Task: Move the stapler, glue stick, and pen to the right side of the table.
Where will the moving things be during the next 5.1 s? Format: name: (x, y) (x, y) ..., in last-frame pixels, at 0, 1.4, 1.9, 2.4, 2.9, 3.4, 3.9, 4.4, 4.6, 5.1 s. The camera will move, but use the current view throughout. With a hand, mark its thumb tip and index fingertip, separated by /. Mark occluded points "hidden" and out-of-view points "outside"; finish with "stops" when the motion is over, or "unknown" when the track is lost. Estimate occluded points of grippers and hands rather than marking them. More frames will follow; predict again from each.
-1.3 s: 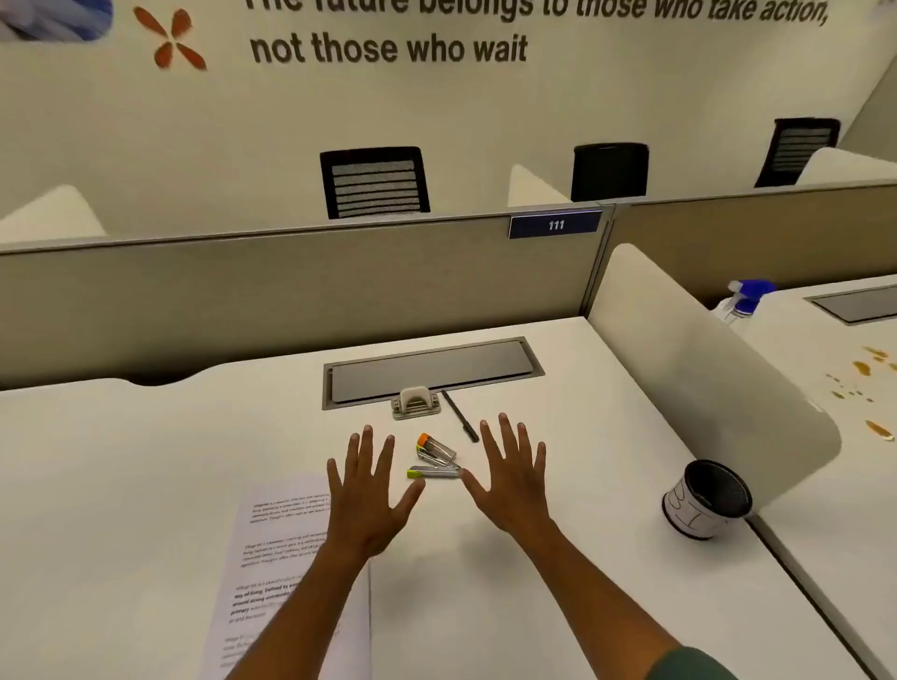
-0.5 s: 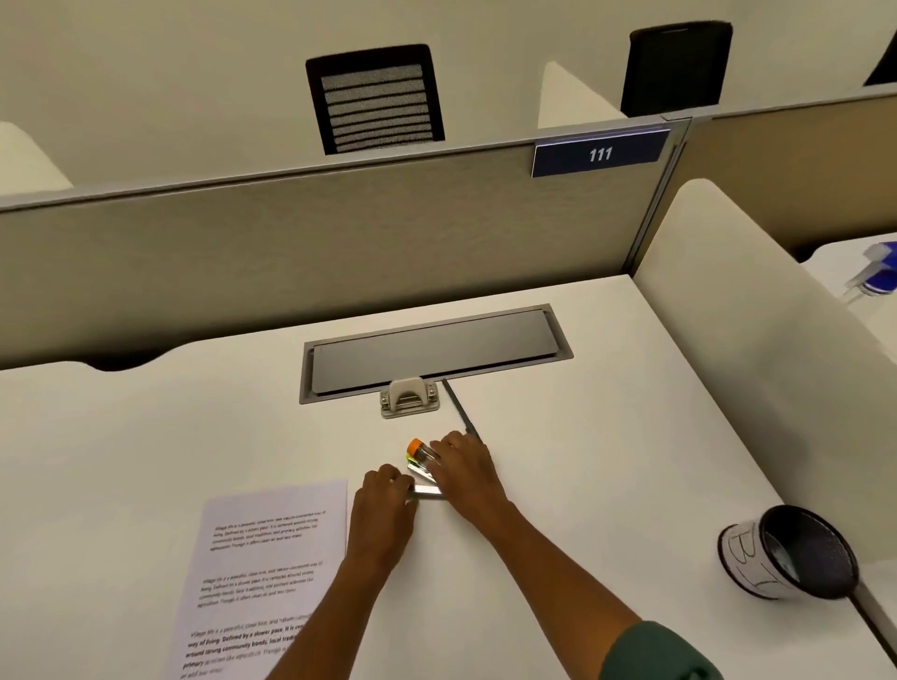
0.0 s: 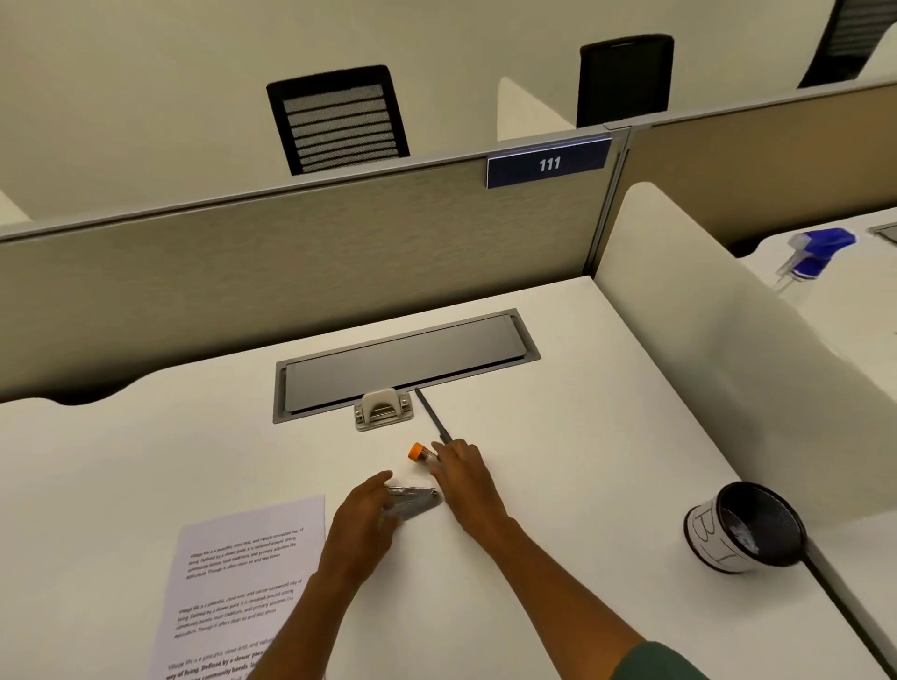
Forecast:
silver stapler with green tips: (412, 501) (583, 389) (594, 382) stops
glue stick with orange cap: (425, 456) (645, 380) stops
black pen: (433, 416) (433, 416) (433, 416) (433, 416) (433, 416) (440, 413) (558, 402) (632, 420) stops
left hand: (398, 516)/(396, 507) (580, 401)/(571, 371) (601, 401)/(577, 357) (537, 422)/(509, 377) (431, 465)/(395, 426) (406, 465)/(370, 428) (483, 451)/(452, 406) (522, 450)/(495, 403) (514, 446)/(485, 400) (480, 456)/(444, 404)
right hand: (431, 468)/(433, 442) (637, 386)/(649, 380) (635, 384)/(662, 373) (567, 403)/(598, 383) (454, 435)/(473, 406) (449, 433)/(454, 424) (563, 432)/(563, 426) (636, 450)/(637, 449) (639, 449)/(640, 448) (583, 430)/(609, 411)

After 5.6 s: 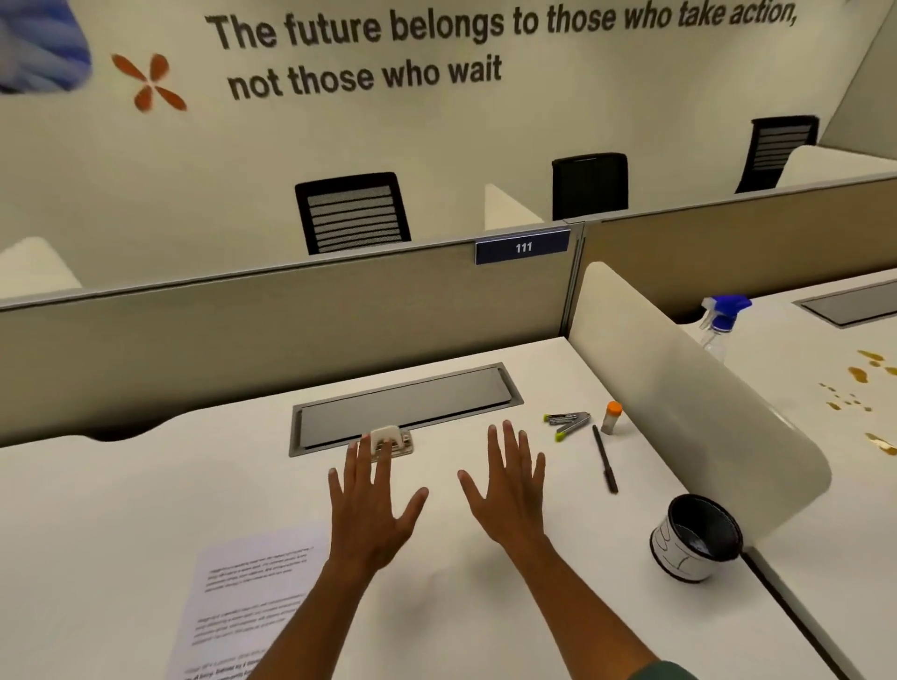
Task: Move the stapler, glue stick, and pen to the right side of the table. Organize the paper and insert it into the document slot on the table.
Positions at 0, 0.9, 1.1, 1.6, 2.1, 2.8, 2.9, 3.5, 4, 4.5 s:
printed white paper sheets: (252, 617) (252, 617) (252, 617) (345, 596) (349, 595) (358, 589) (367, 581) (385, 561) stops
left hand: (423, 488)/(385, 444) (207, 597)/(186, 528) (151, 662)/(157, 577) outside outside outside outside outside outside outside
right hand: (464, 467)/(495, 430) (278, 563)/(340, 500) (276, 609)/(328, 548) outside/(331, 631) (280, 676)/(321, 643) (315, 657)/(314, 658) (325, 657)/(321, 663) outside outside (354, 672)/(384, 648)

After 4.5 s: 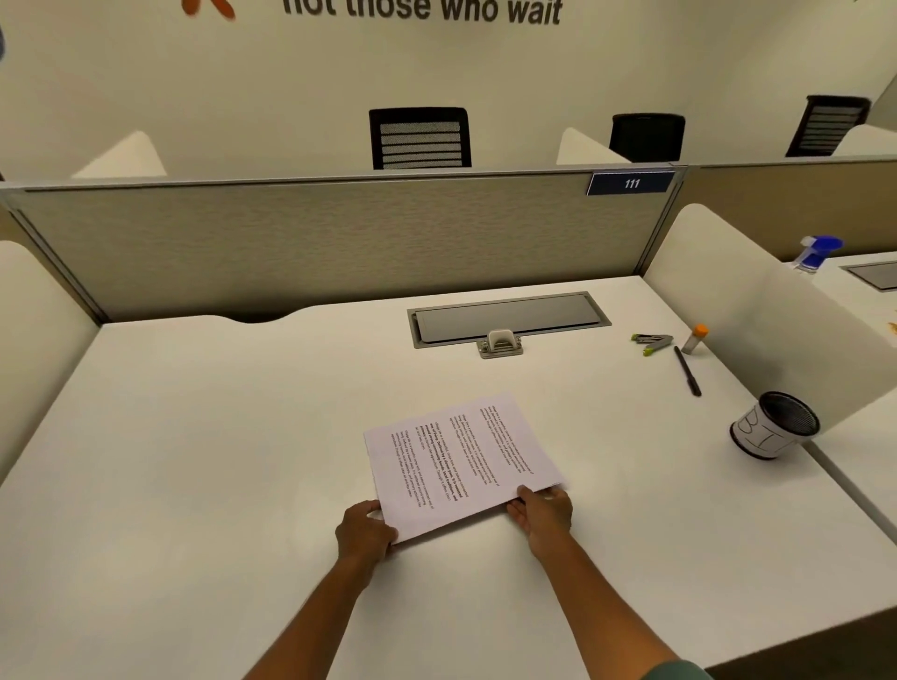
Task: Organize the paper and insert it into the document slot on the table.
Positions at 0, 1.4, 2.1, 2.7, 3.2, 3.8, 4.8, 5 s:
printed white paper sheets: (457, 463) (459, 461) (459, 461) (456, 462) (459, 461) (476, 436) (526, 391) (527, 391)
left hand: (392, 540)/(385, 508) (384, 537)/(384, 514) (386, 533)/(386, 514) (395, 503)/(383, 496) (382, 471)/(368, 460) (397, 452)/(393, 445) (450, 402)/(445, 397) (451, 403)/(446, 398)
right hand: (516, 492)/(531, 482) (546, 511)/(547, 491) (539, 511)/(538, 488) (530, 498)/(544, 488) (541, 452)/(547, 450) (551, 430)/(548, 426) (591, 392)/(591, 391) (592, 393)/(591, 390)

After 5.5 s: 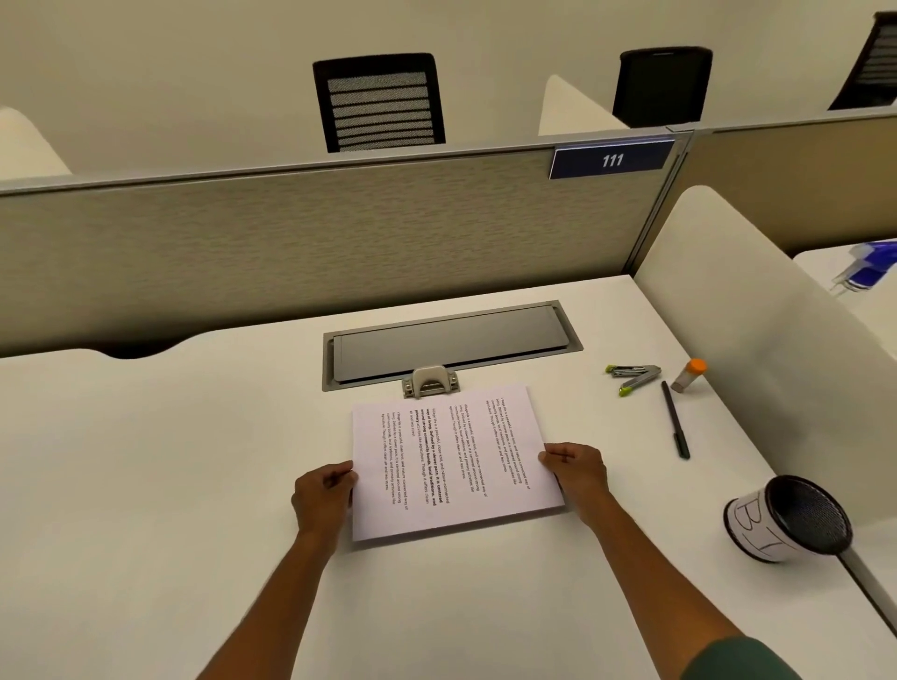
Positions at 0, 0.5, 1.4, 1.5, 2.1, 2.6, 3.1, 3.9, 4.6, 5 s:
left hand: (353, 475)/(349, 465) (348, 470)/(345, 461) (343, 463)/(341, 455) (343, 463)/(341, 455) (343, 464)/(341, 454) (344, 463)/(341, 455) (345, 462)/(342, 454) (373, 427)/(354, 413) (417, 350)/(397, 336) (438, 337)/(412, 322)
right hand: (541, 458)/(542, 451) (535, 448)/(538, 442) (529, 441)/(530, 435) (529, 440)/(530, 434) (529, 440)/(530, 433) (531, 439)/(531, 432) (532, 437)/(535, 427) (452, 469)/(476, 426) (410, 491)/(428, 451) (412, 488)/(428, 450)

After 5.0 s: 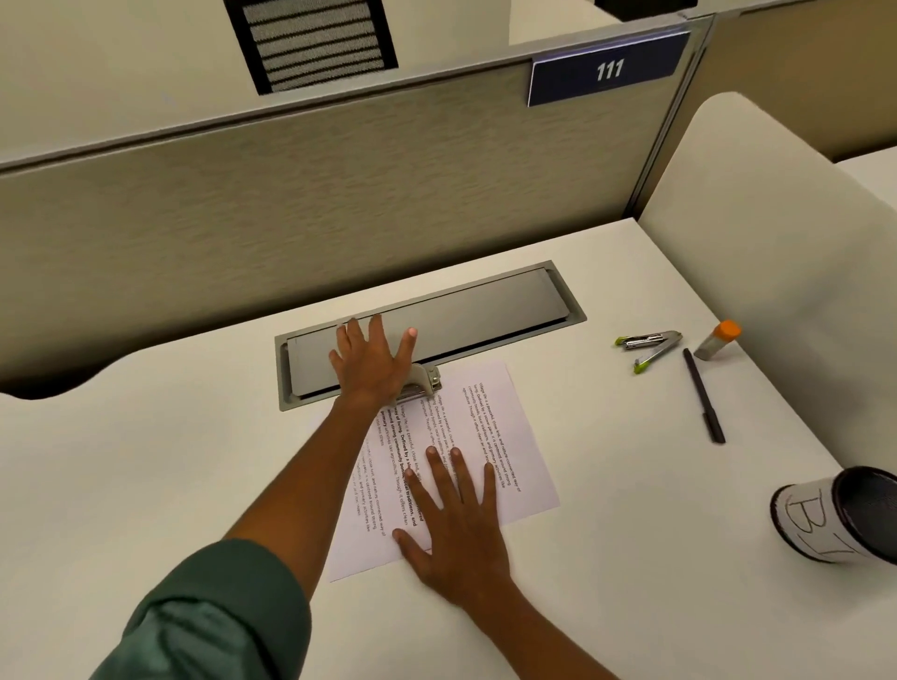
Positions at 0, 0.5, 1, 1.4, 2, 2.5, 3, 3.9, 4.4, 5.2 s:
left hand: (409, 332)/(376, 314) (423, 327)/(388, 310) (420, 330)/(387, 307) (417, 330)/(389, 306) (414, 330)/(389, 305) (415, 330)/(389, 303) (415, 330)/(387, 301) (430, 317)/(396, 289) (407, 389)/(380, 353) (397, 417)/(367, 396)
right hand: (396, 529)/(413, 473) (392, 531)/(411, 469) (394, 529)/(413, 468) (394, 529)/(411, 469) (394, 527)/(412, 469) (392, 528)/(411, 470) (393, 528)/(411, 469) (392, 532)/(412, 473) (400, 513)/(425, 452) (427, 404)/(446, 372)

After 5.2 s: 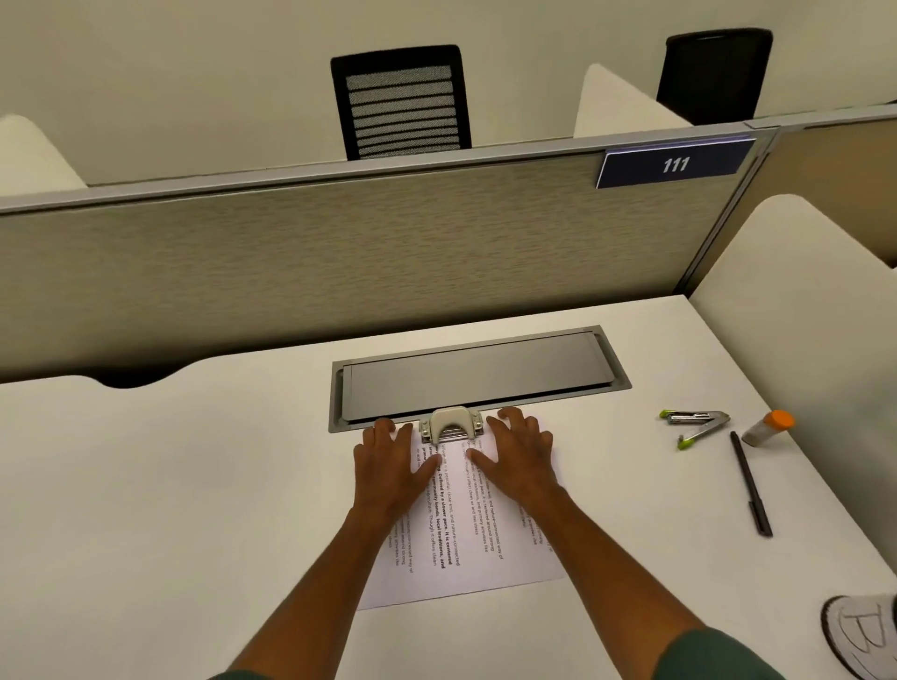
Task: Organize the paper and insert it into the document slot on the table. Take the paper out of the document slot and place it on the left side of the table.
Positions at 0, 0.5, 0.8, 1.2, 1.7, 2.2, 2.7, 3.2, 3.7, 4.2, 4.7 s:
printed white paper sheets: (458, 513) (457, 516) (458, 523) (461, 556) (459, 611) (457, 659) outside outside outside (302, 652) outside
left hand: (440, 455)/(412, 430) (434, 446)/(414, 437) (434, 448)/(414, 442) (434, 481)/(413, 468) (408, 555)/(384, 554) (374, 615)/(366, 613) outside outside outside outside outside
right hand: (468, 447)/(489, 419) (471, 439)/(490, 422) (472, 441)/(491, 426) (473, 468)/(492, 449) (493, 533)/(506, 512) (530, 628)/(552, 597) outside outside outside (389, 679)/(391, 671) outside

